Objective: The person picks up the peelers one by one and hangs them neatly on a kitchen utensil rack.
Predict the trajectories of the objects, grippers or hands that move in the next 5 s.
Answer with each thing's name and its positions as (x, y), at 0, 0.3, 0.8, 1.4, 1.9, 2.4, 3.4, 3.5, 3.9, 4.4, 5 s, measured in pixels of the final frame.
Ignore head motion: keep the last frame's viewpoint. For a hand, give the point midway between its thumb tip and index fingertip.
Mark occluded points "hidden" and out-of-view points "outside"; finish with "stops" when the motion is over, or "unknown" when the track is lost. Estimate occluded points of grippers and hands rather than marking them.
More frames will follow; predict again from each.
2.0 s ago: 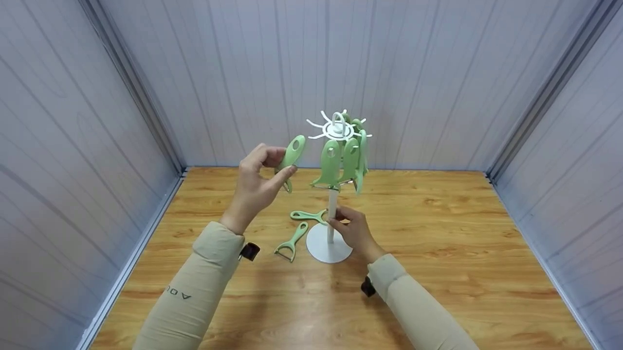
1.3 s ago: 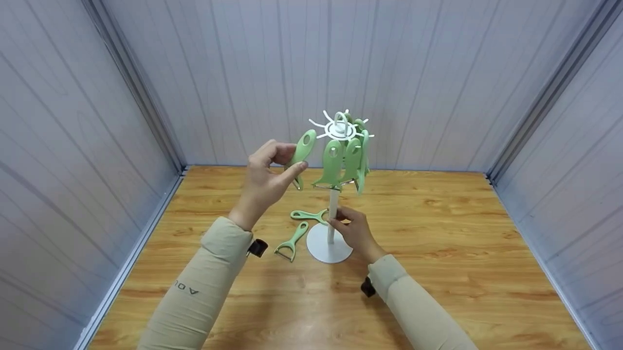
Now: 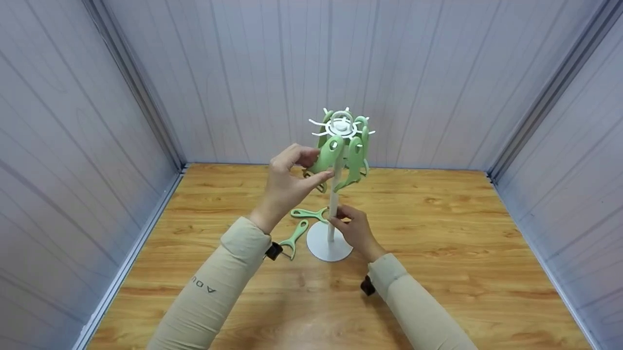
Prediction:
green Y-shaped peeler: (293, 239) (293, 239) (293, 239) (293, 239) (293, 239) (293, 239) (294, 237) (293, 237) (288, 238) (285, 231) (285, 210)
left hand: (324, 163) (321, 167) (309, 179) (303, 199) (300, 214) (298, 226) (293, 240) (291, 241) (283, 242) (281, 233) (282, 211)

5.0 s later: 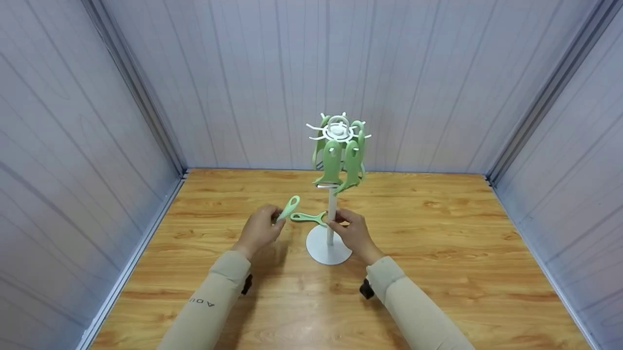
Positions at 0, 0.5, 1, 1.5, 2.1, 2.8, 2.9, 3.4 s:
green Y-shaped peeler: (284, 214) (284, 199) (285, 191) (288, 180) (291, 168) (295, 161) (296, 161) (307, 159)
left hand: (282, 216) (283, 202) (284, 193) (286, 182) (289, 170) (292, 164) (294, 163) (304, 161)

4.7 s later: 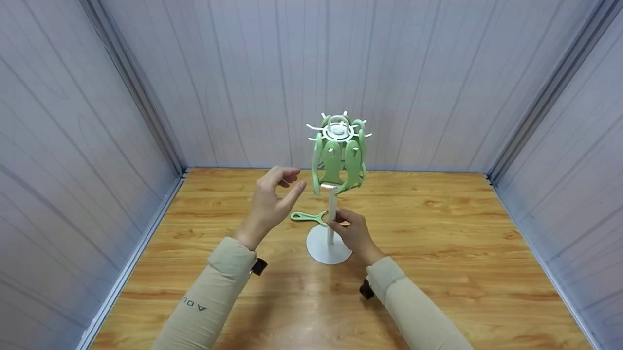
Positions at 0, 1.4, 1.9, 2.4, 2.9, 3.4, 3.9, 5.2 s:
green Y-shaped peeler: (310, 217) (310, 217) (310, 217) (310, 217) (311, 217) (312, 217) (308, 221) (292, 221)
left hand: (300, 177) (299, 205) (304, 202) (305, 205) (300, 215) (302, 220) (295, 227) (287, 221)

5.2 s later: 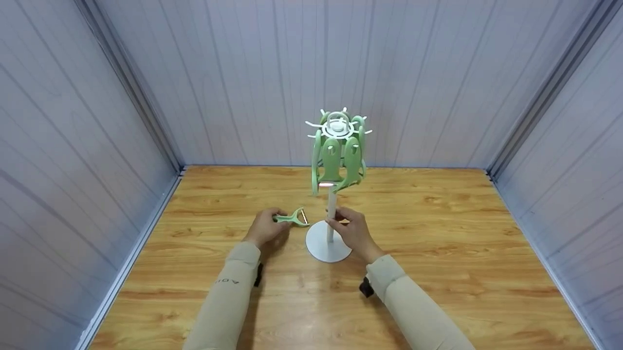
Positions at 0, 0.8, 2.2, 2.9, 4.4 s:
green Y-shaped peeler: (291, 219) (288, 219) (287, 211) (285, 211) (277, 181)
left hand: (287, 219) (284, 215) (291, 205) (286, 205) (278, 173)

